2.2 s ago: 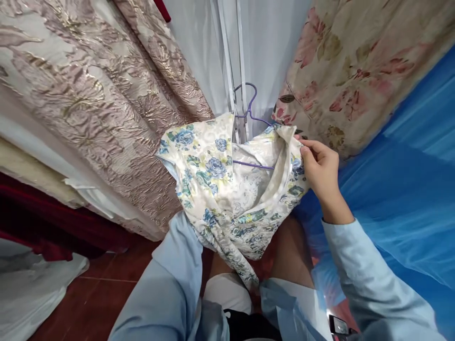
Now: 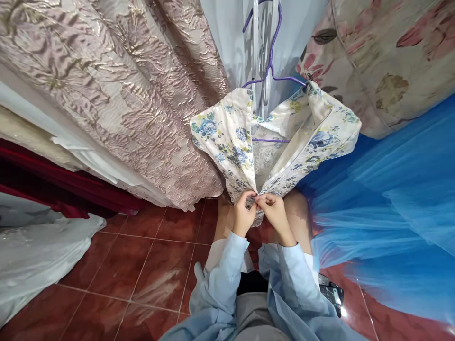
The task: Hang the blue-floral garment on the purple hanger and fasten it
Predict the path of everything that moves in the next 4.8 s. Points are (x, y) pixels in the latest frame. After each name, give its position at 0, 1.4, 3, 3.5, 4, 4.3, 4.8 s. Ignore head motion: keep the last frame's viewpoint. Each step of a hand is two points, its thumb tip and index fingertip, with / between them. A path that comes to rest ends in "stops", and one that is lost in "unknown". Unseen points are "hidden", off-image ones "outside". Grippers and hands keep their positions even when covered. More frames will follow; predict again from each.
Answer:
white garment with blue floral print: (263, 156) (257, 143) (272, 160) (298, 152) (305, 150) (310, 147) (286, 206)
left hand: (255, 202)/(257, 197) (251, 178)/(250, 174) unknown
right hand: (256, 199)/(257, 206) (261, 113)/(260, 125) (247, 189)/(250, 198) (261, 194)/(266, 180) (308, 183)/(306, 177) (286, 193)/(287, 185) (300, 199)/(294, 194)

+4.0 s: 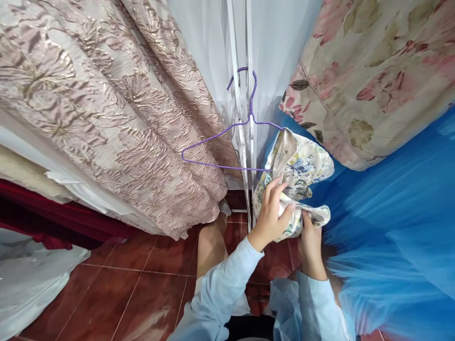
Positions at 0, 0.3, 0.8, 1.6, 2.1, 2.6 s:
white garment with blue floral print: (295, 180) (300, 177) (282, 237) (251, 211) (251, 195) (248, 186)
left hand: (298, 209)/(296, 189) (314, 209)/(315, 191) (290, 216)/(285, 226) (193, 187)/(191, 185) (185, 154)/(189, 154) (190, 151)/(188, 148)
right hand: (302, 212)/(300, 204) (281, 223)/(282, 213) (295, 231)/(289, 224) (315, 180)/(318, 177) (290, 187)/(295, 187) (278, 165)/(277, 163)

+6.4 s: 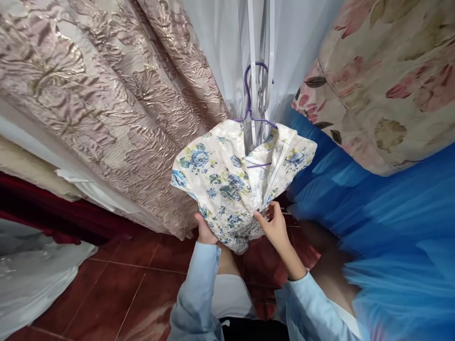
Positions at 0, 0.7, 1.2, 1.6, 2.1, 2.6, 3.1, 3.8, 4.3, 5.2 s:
white garment with blue floral print: (238, 182) (257, 179) (256, 180) (256, 180) (261, 180) (256, 186) (252, 183) (251, 175) (267, 174) (262, 236)
right hand: (257, 212)/(265, 211) (256, 222)/(261, 229) (258, 229)/(260, 227) (256, 226)/(256, 232) (263, 224)/(265, 230) (266, 178)/(261, 175) (257, 148)/(253, 160) (256, 199)/(259, 209) (247, 203)/(252, 192) (264, 219)/(263, 228)

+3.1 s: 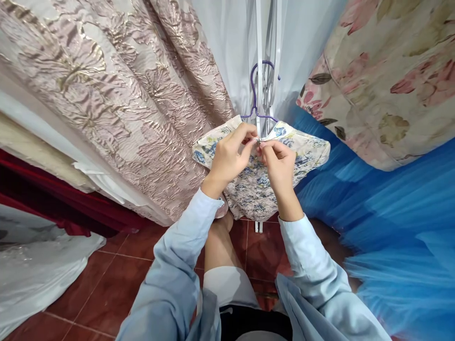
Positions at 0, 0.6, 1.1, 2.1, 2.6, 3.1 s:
white garment with blue floral print: (257, 175) (255, 169) (271, 170) (266, 227) (285, 235) (282, 204)
left hand: (258, 143)/(257, 140) (184, 126)/(170, 132) (221, 174)/(216, 170) (271, 209)/(268, 198) (268, 238)/(261, 243) (247, 223)/(235, 234)
right hand: (263, 142)/(258, 154) (260, 193)/(262, 203) (251, 198)/(256, 187) (268, 211)/(267, 219) (308, 206)/(311, 206) (316, 127)/(308, 144)

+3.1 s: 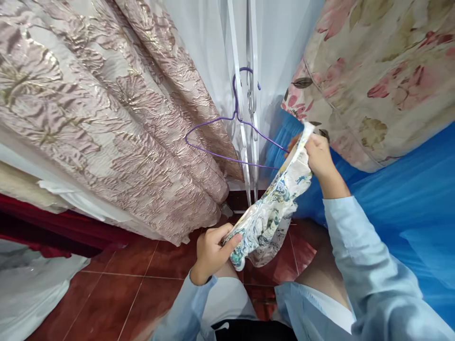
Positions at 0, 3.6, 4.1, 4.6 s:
white garment with blue floral print: (272, 213) (238, 201) (242, 199) (245, 198)
purple wire hanger: (235, 127) hidden hidden (259, 124)
right hand: (300, 132)/(294, 148) (290, 225)/(290, 228) (288, 229)/(286, 231) (265, 213)/(265, 209)

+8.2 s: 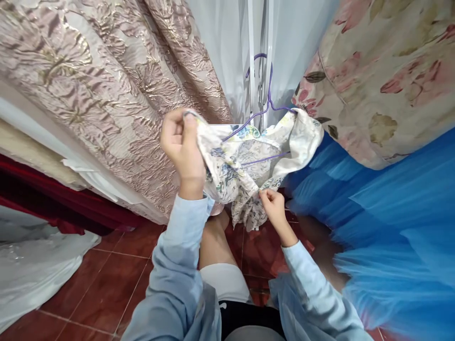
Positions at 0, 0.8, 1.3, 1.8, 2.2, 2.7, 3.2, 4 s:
white garment with blue floral print: (252, 166) (290, 166) (288, 186) (268, 229) (294, 230) (302, 228) (308, 224) (251, 193)
left hand: (190, 118)/(190, 119) (275, 186)/(277, 186) (281, 211)/(284, 211) (271, 206)/(270, 207) (276, 276)/(286, 257) (244, 234)/(252, 233) (235, 244)/(243, 232) (199, 134)/(204, 134)
right hand: (260, 190)/(261, 200) (262, 201)/(261, 191) (262, 227)/(263, 231) (283, 226)/(278, 227) (323, 205)/(308, 204) (349, 208)/(345, 202) (357, 205)/(361, 205) (287, 204)/(287, 200)

